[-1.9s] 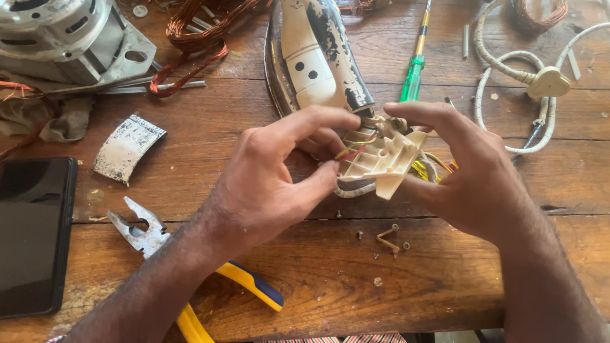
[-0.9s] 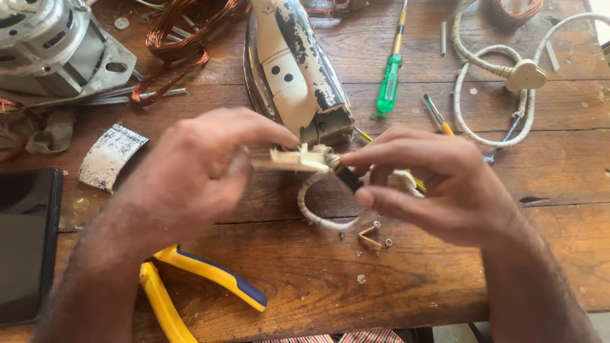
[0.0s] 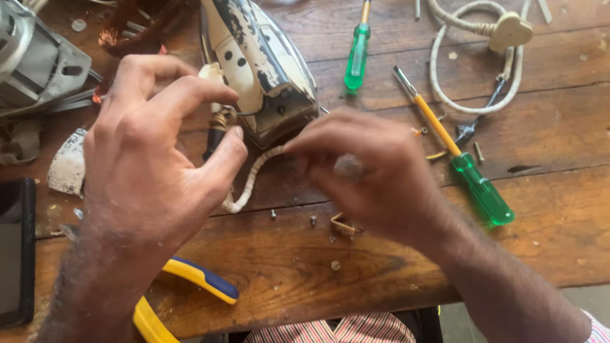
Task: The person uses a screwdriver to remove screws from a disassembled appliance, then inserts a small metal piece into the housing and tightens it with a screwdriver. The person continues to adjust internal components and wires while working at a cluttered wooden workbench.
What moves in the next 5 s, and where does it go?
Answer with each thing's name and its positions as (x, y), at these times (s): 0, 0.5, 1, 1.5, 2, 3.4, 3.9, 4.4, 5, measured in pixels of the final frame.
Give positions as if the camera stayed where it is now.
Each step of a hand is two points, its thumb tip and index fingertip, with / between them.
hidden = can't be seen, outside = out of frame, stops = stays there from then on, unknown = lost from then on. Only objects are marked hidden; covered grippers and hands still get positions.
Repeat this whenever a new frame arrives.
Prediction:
cream plastic cover: (212, 76) (241, 31) (217, 103) (238, 112) stops
braided cord with black sleeve: (250, 181) (245, 166) (262, 157) (260, 174) stops
small bent wire with ring terminals: (340, 224) (340, 224) (340, 224) (340, 224) (340, 224) hidden (360, 217) (347, 219) (344, 221)
left hand: (235, 135)/(223, 102) (262, 92)/(253, 83) (254, 127)/(239, 84) (335, 244)/(332, 216) (306, 239)/(303, 198) (372, 231)/(356, 220) (361, 226)/(354, 212) (345, 226)/(333, 214) (331, 217)/(326, 213)
right hand: (304, 165)/(292, 153) (312, 156)/(308, 147) (488, 37)/(465, 48) (396, 202)/(387, 180) (365, 194)/(358, 185) (395, 188)/(370, 179) (386, 220)/(362, 207) (362, 217)/(357, 210) (361, 223)/(341, 194)

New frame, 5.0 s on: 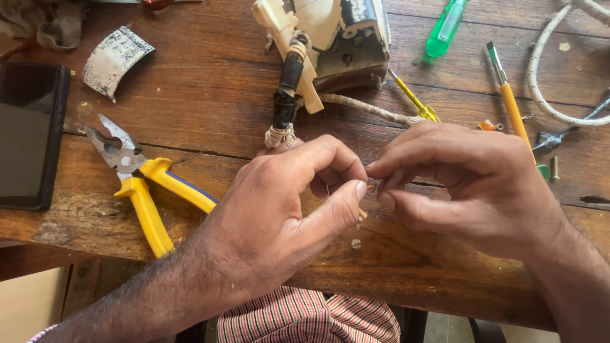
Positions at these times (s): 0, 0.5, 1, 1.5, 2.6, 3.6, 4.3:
small bent wire with ring terminals: (363, 201) (361, 200) (361, 202) (361, 202) (375, 121) (363, 111) (364, 114)
left hand: (360, 192)/(354, 187) (357, 189)/(352, 187) (360, 193)/(356, 190) (360, 195)/(360, 186) (364, 137)/(357, 85) (346, 120)/(340, 100) (349, 121)/(345, 102)
right hand: (388, 207)/(375, 170) (396, 205)/(389, 175) (380, 214)/(378, 183) (388, 209)/(387, 187) (379, 123)/(372, 117) (365, 129)/(366, 79) (364, 130)/(360, 110)

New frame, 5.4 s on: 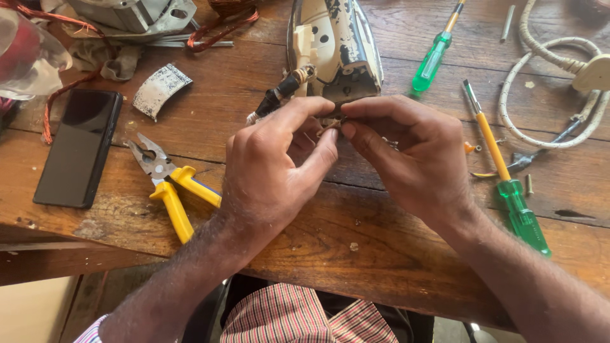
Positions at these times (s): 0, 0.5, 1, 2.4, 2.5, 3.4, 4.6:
small bent wire with ring terminals: (333, 121) (331, 119) (342, 124) (343, 168) (341, 168) (336, 139) (342, 105)
left hand: (334, 135)/(328, 106) (343, 154)/(314, 115) (335, 144)/(324, 102) (337, 152)/(350, 121) (338, 154)/(349, 123) (326, 132)/(329, 103) (312, 115)/(318, 84)
right hand: (350, 135)/(346, 110) (361, 123)/(358, 108) (367, 129)/(362, 119) (377, 156)/(367, 150) (373, 153)/(365, 145) (367, 134)/(363, 119) (358, 111)/(366, 104)

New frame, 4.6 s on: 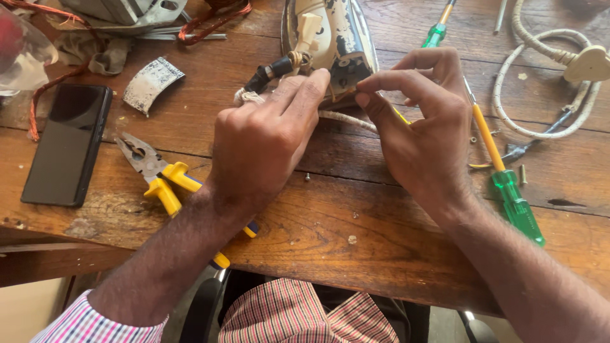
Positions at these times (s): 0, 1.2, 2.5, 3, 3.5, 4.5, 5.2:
worn cream and black clothes iron: (334, 38) (308, 20) (295, 20) (295, 19) (296, 19) (297, 20) (289, 28)
left hand: (312, 103)/(318, 71) (316, 104)/(322, 84) (306, 103)/(304, 99) (306, 99)/(302, 98) (306, 97)/(302, 98) (304, 98)/(305, 93) (316, 117)/(310, 101)
right hand: (357, 99)/(366, 91) (343, 76)/(350, 63) (327, 74)/(347, 67) (329, 68)/(349, 61) (327, 72)/(349, 64) (413, 13)/outside (393, 95)/(409, 89)

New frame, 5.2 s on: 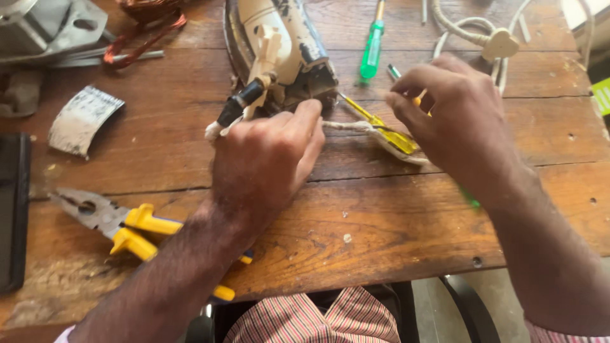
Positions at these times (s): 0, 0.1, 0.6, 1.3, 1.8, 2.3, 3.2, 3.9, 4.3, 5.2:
small yellow tester screwdriver: (379, 126) (377, 128) (366, 127) (346, 126) (346, 123) (345, 123) (334, 102) (336, 101) (343, 115) (329, 97)
worn cream and black clothes iron: (281, 43) (283, 51) (281, 46) (292, 23) (301, 33) stops
left hand: (318, 126)/(311, 112) (321, 133)/(315, 117) (331, 129)/(341, 88) (299, 67)/(302, 30) (301, 87)/(306, 36) (309, 87)/(309, 35) (308, 89)/(305, 33) (309, 98)/(305, 39) (307, 101)/(302, 39) (306, 106)/(301, 39)
right hand: (383, 94)/(393, 86) (372, 118)/(377, 115) (423, 34)/(420, 44) (336, 131)/(342, 109) (337, 130)/(342, 109) (336, 131)/(341, 111) (336, 115)/(334, 102) (333, 111)/(330, 103) (335, 106)/(330, 98) (331, 111)/(327, 104)

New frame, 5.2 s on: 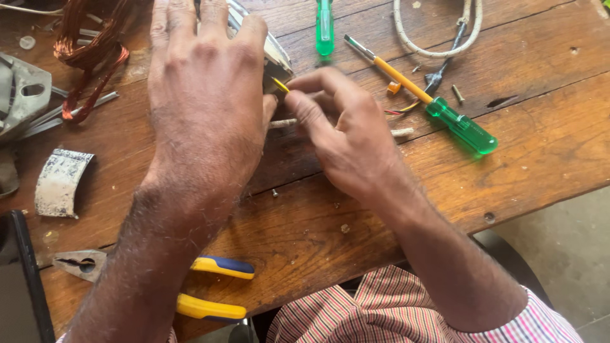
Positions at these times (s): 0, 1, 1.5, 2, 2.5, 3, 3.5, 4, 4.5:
cream plastic cover: hidden hidden hidden hidden hidden (251, 52) (242, 58) (242, 53) (238, 51)
small yellow tester screwdriver: (283, 88) (280, 88) (285, 90) (282, 89) (349, 82) (299, 92) (317, 82) (314, 86) (324, 67)
worn cream and black clothes iron: (240, 23) (243, 20) (241, 17) (241, 18) (268, 35) (268, 35) (267, 43) (264, 36) (260, 34)
left hand: (272, 101)/(241, 34) (268, 99)/(241, 27) (267, 99)/(240, 29) (265, 99)/(240, 35) (280, 129)/(257, 29) (268, 104)/(273, 95) (283, 112)/(269, 99) (291, 100)/(271, 93) (284, 100)/(271, 92)
right hand: (291, 102)/(289, 94) (295, 105)/(286, 104) (285, 101)/(278, 94) (291, 96)/(278, 100) (326, 82)/(327, 64) (300, 89)/(293, 76) (305, 85)/(304, 69) (302, 90)/(303, 71) (305, 78)/(305, 60)

